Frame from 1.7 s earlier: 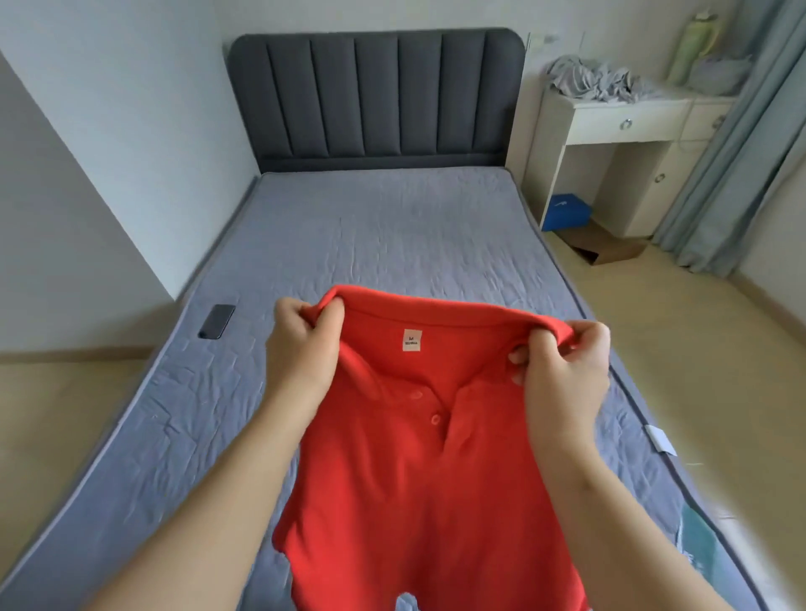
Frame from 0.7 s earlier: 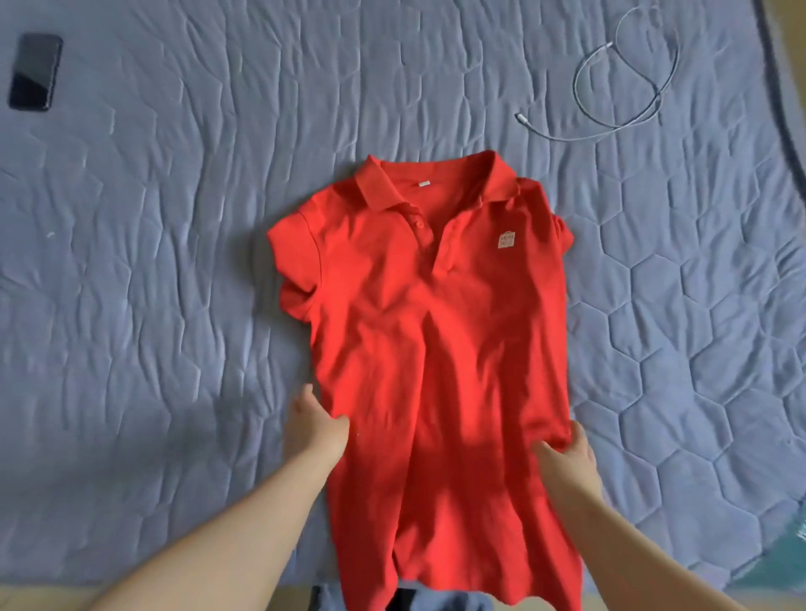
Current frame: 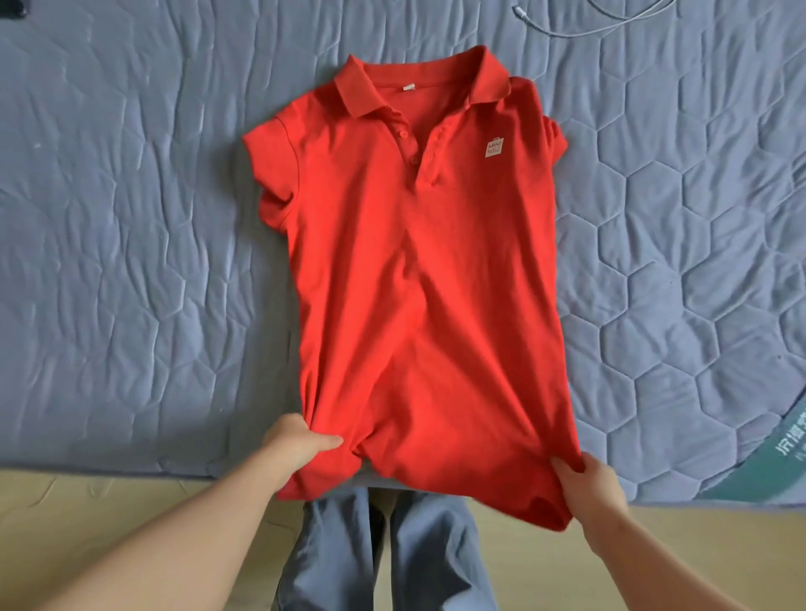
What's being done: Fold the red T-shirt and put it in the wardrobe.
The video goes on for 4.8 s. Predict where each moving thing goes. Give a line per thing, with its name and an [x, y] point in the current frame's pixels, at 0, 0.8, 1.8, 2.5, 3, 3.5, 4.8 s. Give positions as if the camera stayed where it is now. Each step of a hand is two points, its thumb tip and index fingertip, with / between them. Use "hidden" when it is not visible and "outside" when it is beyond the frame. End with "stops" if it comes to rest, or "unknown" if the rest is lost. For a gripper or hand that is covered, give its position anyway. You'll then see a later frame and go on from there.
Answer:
red polo T-shirt: [426, 296] [419, 295] [394, 259] [417, 268] [438, 249] [440, 264] [450, 287]
left hand: [342, 439]/[316, 434] [308, 404]/[274, 385] [245, 226]/[210, 213] [453, 246]/[439, 198] [454, 254]/[440, 198] [454, 254]/[441, 198] [473, 255]/[475, 202]
right hand: [553, 461]/[554, 469] [494, 406]/[515, 368] [367, 297]/[393, 268] [544, 189]/[533, 178] [519, 135]/[515, 129] [567, 185]/[572, 188] [627, 231]/[639, 228]

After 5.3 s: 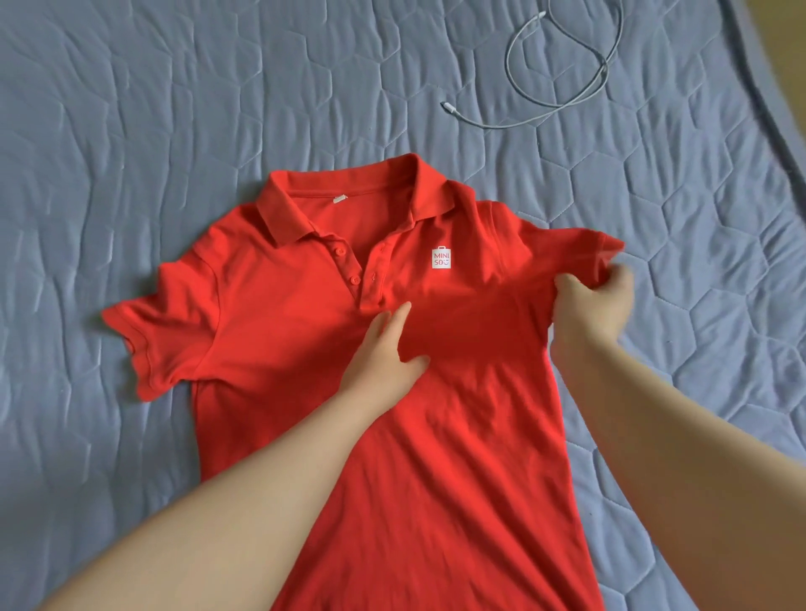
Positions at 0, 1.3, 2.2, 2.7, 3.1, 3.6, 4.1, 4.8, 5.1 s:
red polo T-shirt: [397, 428] [318, 421] [394, 437] [407, 428] [318, 429] [277, 432] [281, 421] [279, 432] [273, 444]
left hand: [425, 352]/[407, 294] [227, 338]/[219, 318] [448, 312]/[465, 278] [497, 287]/[468, 293] [320, 294]/[316, 281] [230, 327]/[216, 284] [226, 579]/[207, 548] outside outside
right hand: [568, 279]/[578, 268] [321, 381]/[340, 344] [523, 434]/[537, 410] [502, 489]/[521, 488] [332, 606]/[326, 549] outside/[207, 558] outside outside outside

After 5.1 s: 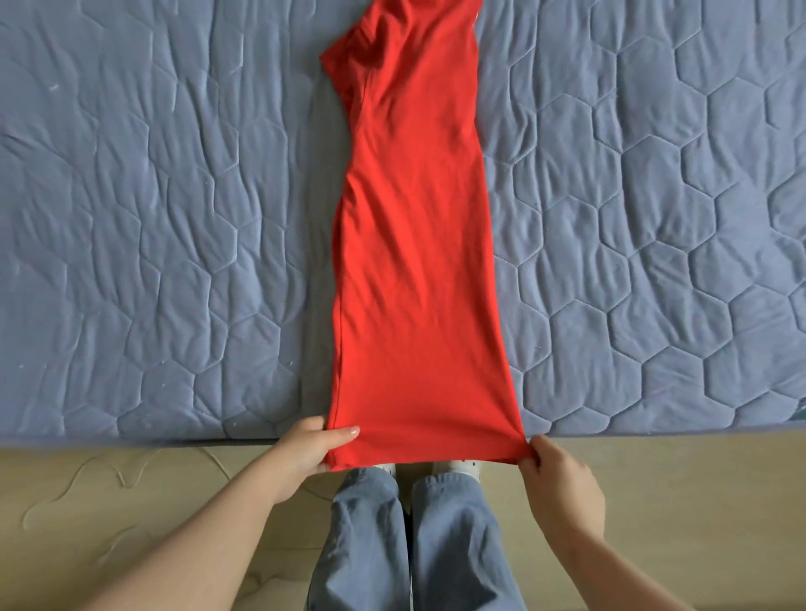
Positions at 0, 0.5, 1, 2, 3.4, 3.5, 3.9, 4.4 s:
red polo T-shirt: [416, 227] [414, 228] [412, 312] [427, 318] [423, 378] [425, 398] [425, 360] [428, 323]
left hand: [359, 427]/[359, 422] [363, 408]/[358, 400] [338, 506]/[336, 509] [331, 214]/[344, 203] [376, 450]/[352, 454] [372, 479]/[352, 475] [350, 345]/[368, 347] [392, 325]/[344, 307]
right hand: [524, 452]/[539, 473] [467, 406]/[474, 404] [504, 512]/[507, 533] [546, 255]/[544, 257] [471, 461]/[481, 469] [474, 493]/[482, 502] [491, 379]/[479, 387] [447, 318]/[478, 282]

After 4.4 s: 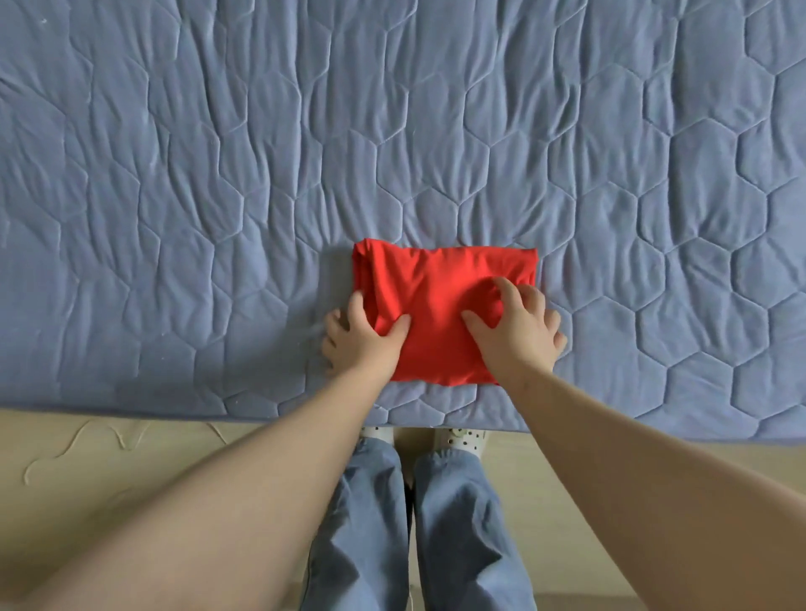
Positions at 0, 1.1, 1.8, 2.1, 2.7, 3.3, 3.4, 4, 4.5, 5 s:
red polo T-shirt: [443, 312] [52, 402] hidden hidden hidden hidden hidden hidden hidden hidden
left hand: [405, 313]/[355, 290] outside unknown
right hand: [464, 309]/[498, 273] [25, 396]/[139, 341] unknown

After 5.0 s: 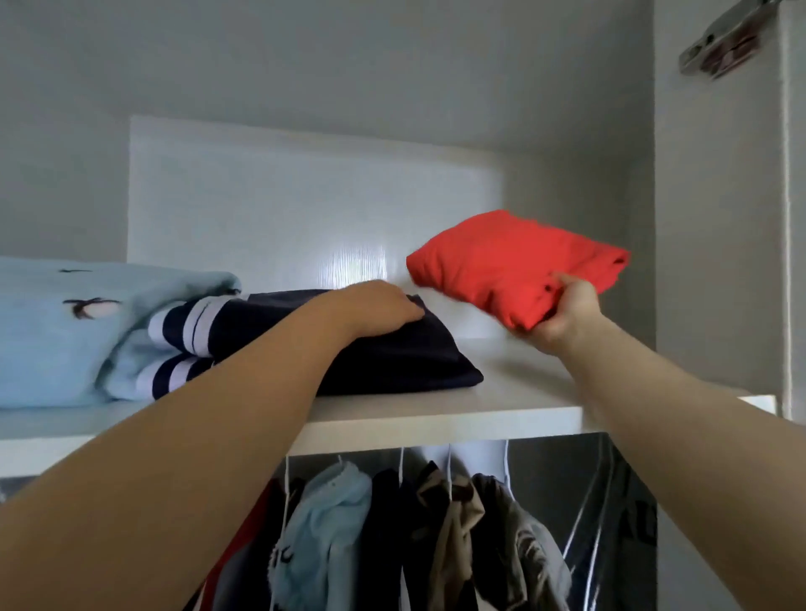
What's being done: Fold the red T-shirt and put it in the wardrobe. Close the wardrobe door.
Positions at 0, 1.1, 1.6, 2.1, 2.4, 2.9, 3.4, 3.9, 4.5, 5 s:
red polo T-shirt: [514, 265] [500, 343] [505, 337] stops
left hand: [416, 308]/[407, 313] [422, 325]/[416, 328] [411, 334]/[397, 323] [394, 454]/[391, 382] outside unknown
right hand: [535, 271]/[513, 263] [474, 373]/[469, 362] [456, 371]/[450, 327] [482, 493]/[456, 405] outside unknown

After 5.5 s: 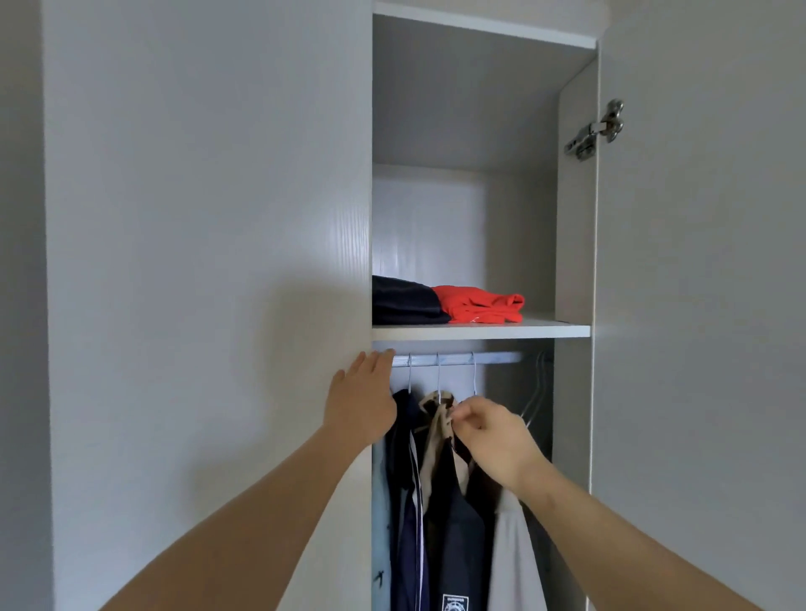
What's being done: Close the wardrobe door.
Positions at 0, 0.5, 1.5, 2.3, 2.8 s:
white wardrobe door: [703, 334] [703, 334] [749, 383] [511, 323] [496, 325]
left hand: [383, 388]/[386, 343] [618, 429]/[644, 397] [802, 415]/[720, 355] [402, 389]/[335, 326] [389, 392]/[340, 345]
right hand: [459, 417]/[449, 417] [766, 466]/[740, 435] outside [406, 424]/[412, 431] [394, 402]/[402, 412]

